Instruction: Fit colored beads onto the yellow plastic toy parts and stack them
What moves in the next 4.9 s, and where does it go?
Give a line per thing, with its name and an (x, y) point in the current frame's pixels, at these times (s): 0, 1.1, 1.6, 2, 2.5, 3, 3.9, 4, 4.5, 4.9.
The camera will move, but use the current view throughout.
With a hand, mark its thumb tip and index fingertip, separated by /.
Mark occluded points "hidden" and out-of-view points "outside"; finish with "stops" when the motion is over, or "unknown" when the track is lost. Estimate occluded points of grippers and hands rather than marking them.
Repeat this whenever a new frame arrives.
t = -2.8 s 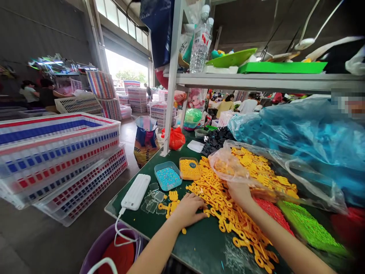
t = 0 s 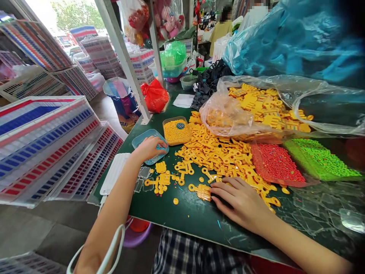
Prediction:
left hand: (166, 153)/(166, 149) (165, 152)/(163, 150) (186, 156)/(185, 159) (212, 186)/(209, 188) (207, 177)/(208, 177) (195, 163)/(195, 165) (172, 140)/(168, 142) (181, 144)/(179, 145) (209, 187)/(210, 188) (179, 155)/(181, 154)
right hand: (214, 195)/(209, 193) (214, 194)/(211, 193) (211, 195)/(212, 190) (208, 199)/(212, 188) stops

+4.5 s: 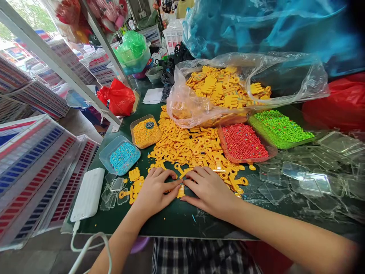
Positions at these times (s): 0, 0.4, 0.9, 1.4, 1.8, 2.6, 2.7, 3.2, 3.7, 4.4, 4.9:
left hand: (180, 185)/(183, 186) (141, 162)/(147, 160) (129, 153)/(131, 154) (152, 137)/(140, 141) (151, 141)/(144, 142) unknown

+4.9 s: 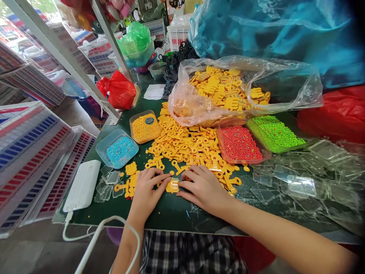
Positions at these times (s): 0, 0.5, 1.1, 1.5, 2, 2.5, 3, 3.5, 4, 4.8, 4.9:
left hand: (169, 177)/(172, 175) (164, 176)/(167, 173) (159, 178)/(163, 176) (160, 177)/(164, 176) (167, 180)/(170, 181) stops
right hand: (177, 194)/(181, 189) (194, 169)/(193, 164) (241, 150)/(238, 150) (234, 147)/(235, 148) (173, 190)/(174, 190) (171, 190)/(171, 188) (173, 189)/(173, 186) (172, 191)/(169, 188) (188, 179)/(184, 176) unknown

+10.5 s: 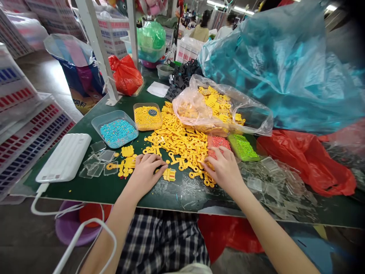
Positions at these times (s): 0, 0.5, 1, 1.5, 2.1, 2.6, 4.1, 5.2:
clear plastic cover: hidden hidden hidden hidden (238, 172) (229, 176) (171, 170) (170, 174)
left hand: (166, 165)/(166, 168) (170, 168)/(172, 165) (158, 157)/(159, 156) (164, 157)/(159, 143) (159, 157)/(161, 148) (160, 156)/(161, 149) (172, 180)/(172, 168) (168, 181)/(168, 169)
right hand: (203, 161)/(206, 163) (175, 175)/(174, 174) (214, 165)/(210, 161) (240, 177)/(238, 169) (243, 169)/(239, 167) (225, 179)/(229, 172) (165, 173)/(166, 174) (173, 181)/(174, 174)

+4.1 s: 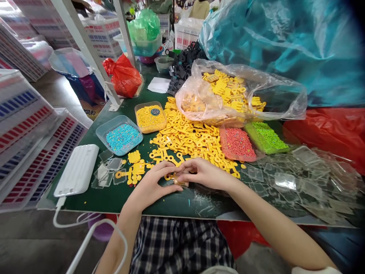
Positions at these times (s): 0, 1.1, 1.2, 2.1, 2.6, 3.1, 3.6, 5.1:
yellow plastic abacus toy part: (179, 180) (178, 178) (179, 179) (181, 176) (225, 72) hidden hidden hidden
clear plastic cover: (180, 177) (180, 177) (180, 178) (183, 178) (228, 71) hidden hidden hidden
clear plastic cover: hidden hidden hidden hidden hidden hidden (327, 154) (185, 180)
left hand: (183, 186)/(182, 172) (179, 186)/(178, 172) (180, 185)/(178, 174) (180, 183)/(176, 171) (169, 170)/(169, 163) (180, 177)/(183, 165) (178, 175)/(180, 168) (164, 163)/(167, 164)
right hand: (173, 181)/(175, 180) (184, 185)/(185, 177) (184, 185)/(186, 179) (175, 178)/(188, 185) (225, 69)/(230, 78) (304, 150)/(303, 146) (307, 148)/(313, 150) (249, 182)/(245, 174)

